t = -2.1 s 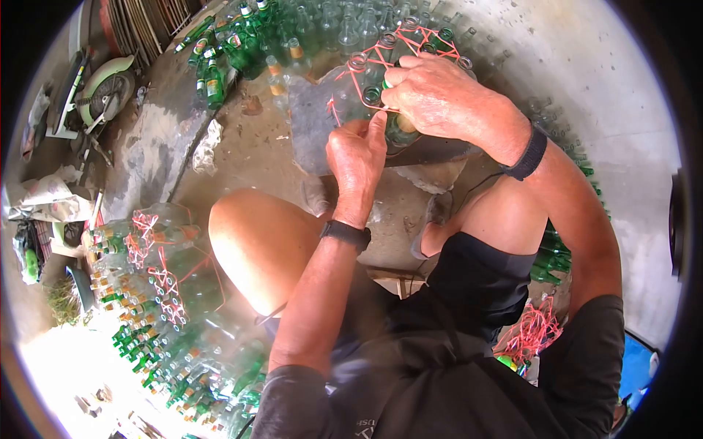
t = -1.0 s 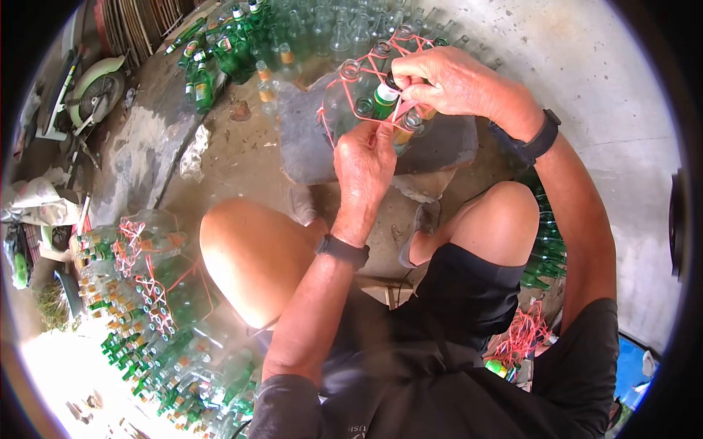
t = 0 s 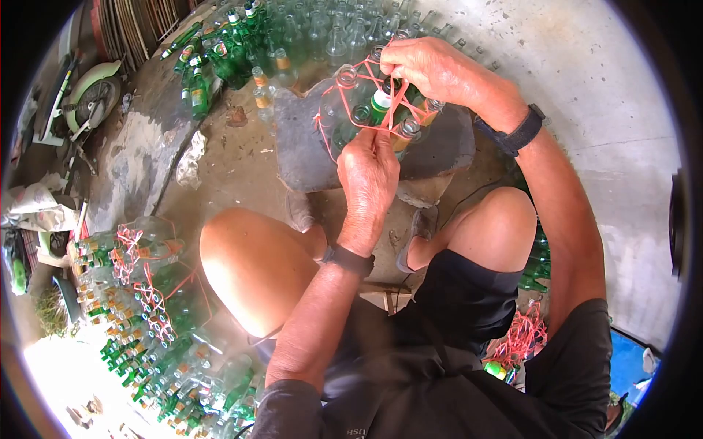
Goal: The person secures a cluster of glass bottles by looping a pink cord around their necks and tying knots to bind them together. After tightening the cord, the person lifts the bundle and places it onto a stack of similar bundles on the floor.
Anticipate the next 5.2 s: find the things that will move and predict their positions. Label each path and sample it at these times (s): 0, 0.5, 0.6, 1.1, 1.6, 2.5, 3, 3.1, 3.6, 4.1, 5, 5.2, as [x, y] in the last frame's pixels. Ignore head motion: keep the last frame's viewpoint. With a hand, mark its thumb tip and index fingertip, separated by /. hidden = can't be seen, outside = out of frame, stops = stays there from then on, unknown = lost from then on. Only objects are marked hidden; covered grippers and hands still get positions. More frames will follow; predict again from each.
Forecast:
left hand: [383, 132]/[384, 131] [383, 128]/[386, 129] [382, 129]/[385, 130] [378, 138]/[383, 138] [364, 146]/[372, 149] [363, 136]/[358, 139] [370, 117]/[360, 119] [371, 111]/[363, 112] [364, 100]/[360, 96] [347, 106]/[346, 101] [340, 115]/[340, 114] [338, 114]/[338, 113]
right hand: [394, 74]/[399, 68] [393, 71]/[393, 71] [391, 71]/[391, 71] [393, 76]/[388, 80] [403, 83]/[391, 82] [395, 123]/[391, 85] [394, 122]/[388, 91] [393, 121]/[389, 90] [393, 122]/[392, 93] [393, 123]/[390, 90] [398, 124]/[391, 88] [404, 126]/[388, 84]

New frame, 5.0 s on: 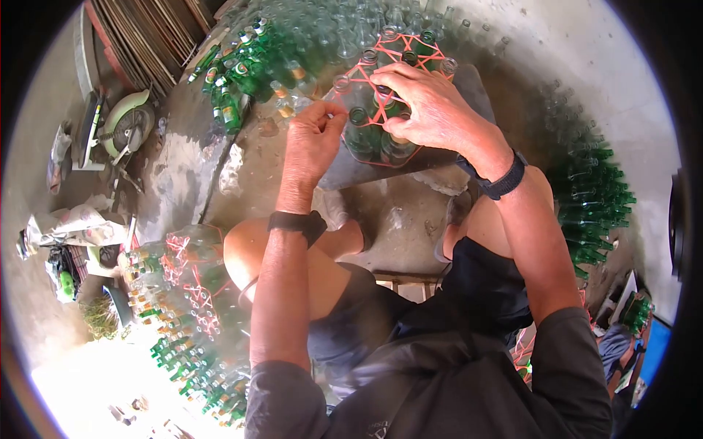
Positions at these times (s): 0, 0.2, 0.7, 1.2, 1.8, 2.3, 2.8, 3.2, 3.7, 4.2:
pink cord: [379, 99] [378, 98] [377, 96] [378, 96] [377, 95] [377, 95] [378, 96] [379, 96] [377, 97] [351, 104]
left hand: [342, 117]/[343, 116] [340, 116]/[342, 115] [338, 113]/[339, 109] [342, 111]/[340, 106] [343, 111]/[342, 105] [343, 112]/[343, 106] [345, 111]/[345, 106] [347, 111]/[349, 103] stops
right hand: [393, 117]/[379, 84] [400, 117]/[377, 81] [397, 116]/[380, 82] [397, 118]/[380, 82] [397, 119]/[380, 82] [396, 118]/[379, 82] [395, 119]/[378, 81] [395, 120]/[378, 82] [390, 118]/[376, 84] [373, 99]/[364, 92]

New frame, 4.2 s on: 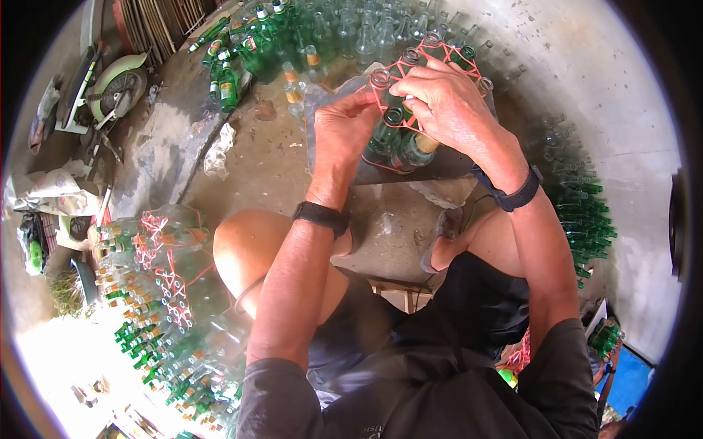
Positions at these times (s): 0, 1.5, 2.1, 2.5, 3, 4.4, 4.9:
left hand: [378, 105]/[380, 96] [385, 104]/[385, 103] [384, 107]/[390, 103] [382, 110]/[386, 103] [382, 111]/[387, 100] [370, 109]/[368, 105] [369, 103]/[368, 98]
right hand: [410, 101]/[403, 92] [392, 101]/[390, 100] [398, 106]/[395, 98] [398, 102]/[392, 92] [395, 91]/[405, 86] [401, 87]/[406, 87] [389, 80]/[397, 81]

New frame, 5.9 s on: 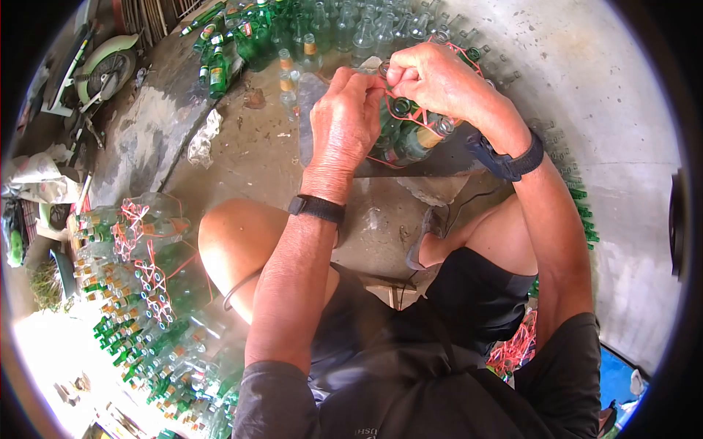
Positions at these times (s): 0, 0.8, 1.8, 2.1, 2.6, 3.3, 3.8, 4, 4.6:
right hand: [403, 84]/[399, 83] [402, 80]/[396, 81] [401, 90]/[393, 92] [400, 95]/[392, 95] [408, 86]/[415, 90] [401, 84]/[413, 92] [395, 74]/[397, 79] [406, 87]/[408, 91] [395, 96]/[398, 100]

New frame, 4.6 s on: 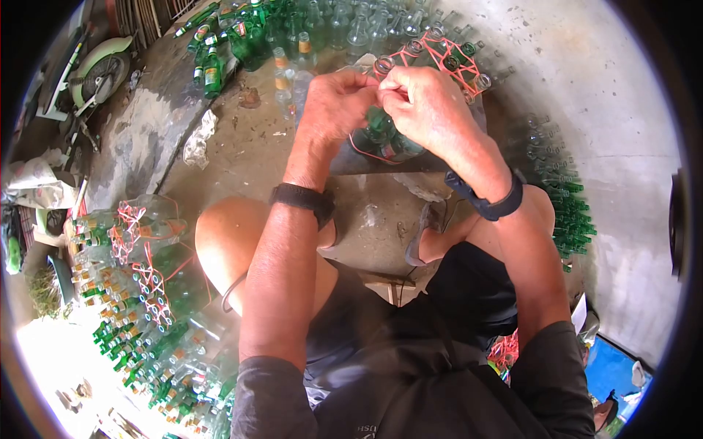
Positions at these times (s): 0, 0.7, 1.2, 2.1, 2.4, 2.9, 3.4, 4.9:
left hand: [381, 90]/[379, 88] [370, 88]/[372, 83] [374, 94]/[372, 84] [375, 85]/[371, 75] [379, 87]/[374, 73] [375, 84]/[378, 74] [374, 83]/[375, 74] [367, 85]/[368, 86]
right hand: [392, 91]/[395, 95] [388, 101]/[387, 100] [385, 102]/[391, 102] [391, 87]/[395, 89] stops

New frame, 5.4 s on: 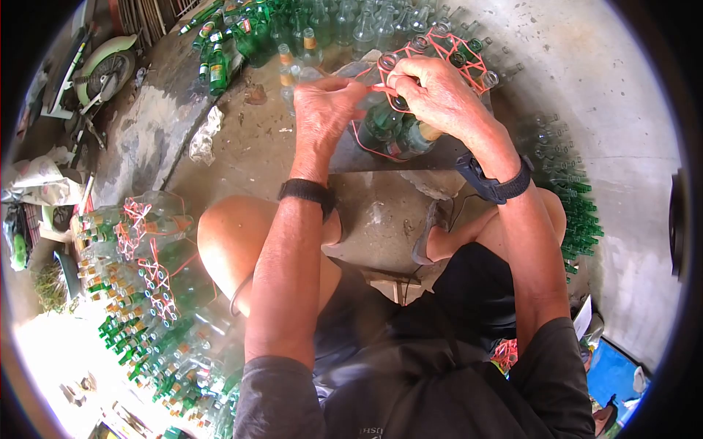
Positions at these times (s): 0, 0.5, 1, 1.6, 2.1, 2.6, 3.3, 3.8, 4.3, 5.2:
left hand: [361, 87]/[361, 87] [359, 92]/[358, 94] [365, 92]/[365, 92] [374, 97]/[372, 95] [373, 100]/[372, 101] [377, 94]/[376, 96] [373, 98]/[375, 98] [367, 97]/[367, 100] [369, 95]/[371, 93] [367, 90]/[375, 88]
right hand: [396, 77]/[395, 81] [389, 87]/[395, 92] [391, 78]/[393, 84] [389, 78]/[396, 87] [389, 78]/[402, 96] [393, 75]/[392, 90] [388, 74]/[386, 86] [386, 74]/[389, 88] [384, 73]/[392, 90] [390, 73]/[401, 94]

